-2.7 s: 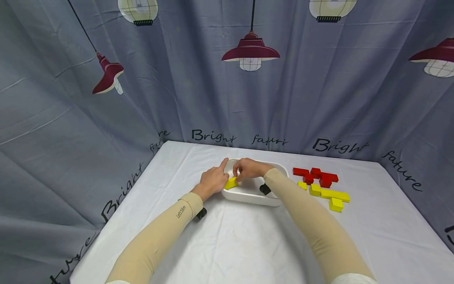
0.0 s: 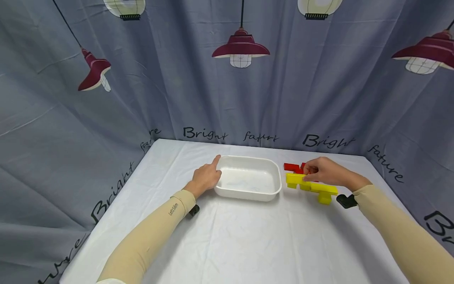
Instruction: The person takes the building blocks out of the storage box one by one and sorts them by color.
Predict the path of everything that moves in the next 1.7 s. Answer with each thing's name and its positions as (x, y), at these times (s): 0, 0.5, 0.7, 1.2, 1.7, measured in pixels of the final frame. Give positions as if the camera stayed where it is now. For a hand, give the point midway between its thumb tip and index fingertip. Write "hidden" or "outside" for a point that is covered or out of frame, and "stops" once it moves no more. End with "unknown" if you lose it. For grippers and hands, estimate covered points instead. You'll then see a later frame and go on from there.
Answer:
yellow rectangular block: (296, 179) (304, 189) (303, 194) stops
right hand: (310, 180) (317, 190) (315, 194) stops

